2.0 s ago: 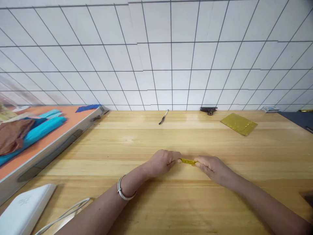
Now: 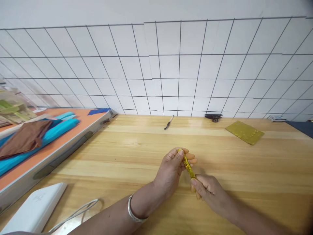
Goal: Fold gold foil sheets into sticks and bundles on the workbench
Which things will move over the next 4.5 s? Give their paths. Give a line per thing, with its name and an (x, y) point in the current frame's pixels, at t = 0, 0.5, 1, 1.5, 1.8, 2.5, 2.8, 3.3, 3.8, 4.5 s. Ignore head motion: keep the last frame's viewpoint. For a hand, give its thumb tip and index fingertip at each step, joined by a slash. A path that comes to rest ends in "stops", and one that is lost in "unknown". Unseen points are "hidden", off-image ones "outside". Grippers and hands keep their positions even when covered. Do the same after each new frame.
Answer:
folded gold foil stick: (188, 167) (190, 167) (193, 164) (192, 163) (188, 161) (189, 163) (193, 163) (192, 163) (191, 162) (194, 165)
left hand: (185, 151)/(187, 153) (186, 153)/(189, 157) (188, 157)/(188, 156) (178, 158)/(182, 161) (178, 158)/(178, 161) (183, 160)/(179, 161) (188, 169)/(192, 167) (186, 171)/(191, 169) (187, 172)/(191, 167) (188, 174)/(192, 170)
right hand: (193, 180)/(196, 193) (194, 177)/(199, 190) (199, 173)/(196, 176) (207, 166)/(199, 161) (206, 167)/(195, 161) (206, 168)/(195, 161) (204, 168)/(194, 160) (203, 171)/(193, 162) (206, 170)/(192, 159) (206, 172)/(195, 165)

